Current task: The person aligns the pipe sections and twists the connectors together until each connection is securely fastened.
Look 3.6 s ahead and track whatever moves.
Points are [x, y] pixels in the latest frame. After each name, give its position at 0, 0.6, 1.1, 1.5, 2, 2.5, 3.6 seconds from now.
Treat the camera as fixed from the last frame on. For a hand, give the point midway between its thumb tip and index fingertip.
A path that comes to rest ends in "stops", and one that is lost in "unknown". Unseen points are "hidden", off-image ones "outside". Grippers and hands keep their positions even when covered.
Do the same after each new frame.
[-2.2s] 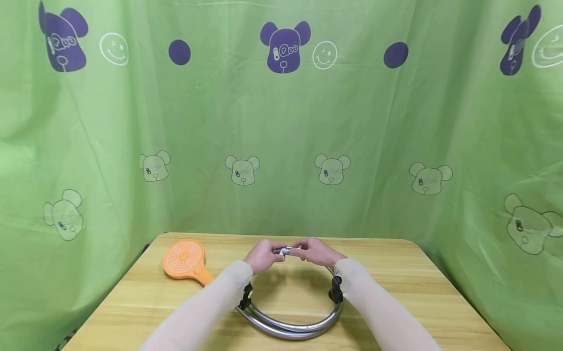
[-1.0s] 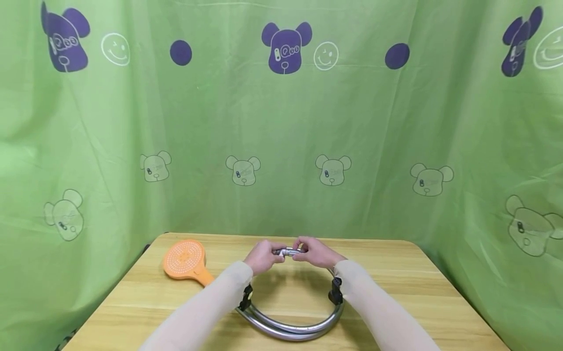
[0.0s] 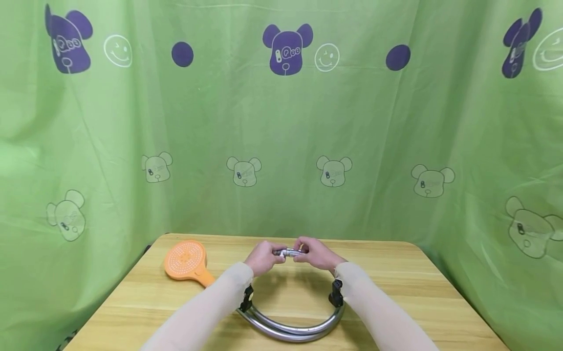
left hand: [301, 253] [300, 252] [300, 253] [301, 252] [302, 249] [299, 244] [290, 249]
right hand: [307, 255] [306, 254] [306, 255] [306, 254] [307, 254] [317, 249] [346, 257]

